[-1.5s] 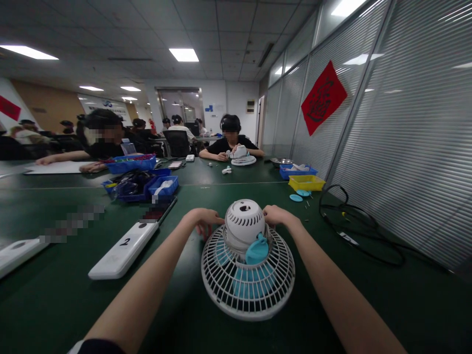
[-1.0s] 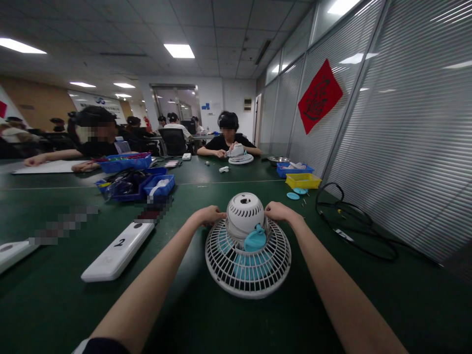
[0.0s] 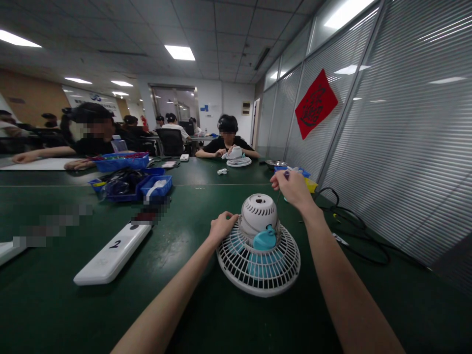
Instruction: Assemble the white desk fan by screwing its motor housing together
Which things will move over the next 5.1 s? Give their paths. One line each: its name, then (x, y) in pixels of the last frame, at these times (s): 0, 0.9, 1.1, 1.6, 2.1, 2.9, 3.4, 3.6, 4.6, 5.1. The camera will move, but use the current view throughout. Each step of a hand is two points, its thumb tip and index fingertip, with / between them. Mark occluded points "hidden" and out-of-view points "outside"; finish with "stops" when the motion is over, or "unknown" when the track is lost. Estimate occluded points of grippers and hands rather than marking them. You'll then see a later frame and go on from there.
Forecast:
purple-handled screwdriver: (284, 176) (280, 170) (279, 169) (272, 176) (270, 174) (269, 173) stops
left hand: (236, 216)/(233, 220) (262, 218)/(245, 201) (265, 223)/(244, 201) stops
right hand: (275, 173)/(270, 184) (269, 167)/(267, 177) (268, 164)/(266, 180) (262, 168)/(264, 185) (259, 178)/(260, 184) (259, 180)/(261, 185) (256, 181)/(261, 185) (259, 179)/(259, 186) (262, 178)/(262, 183) (262, 177)/(261, 181)

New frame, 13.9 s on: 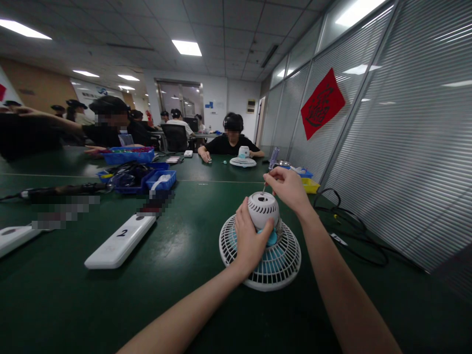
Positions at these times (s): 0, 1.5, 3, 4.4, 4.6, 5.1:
left hand: (266, 219)/(248, 198) (268, 221)/(247, 207) (267, 221)/(248, 211) (267, 220)/(247, 201) stops

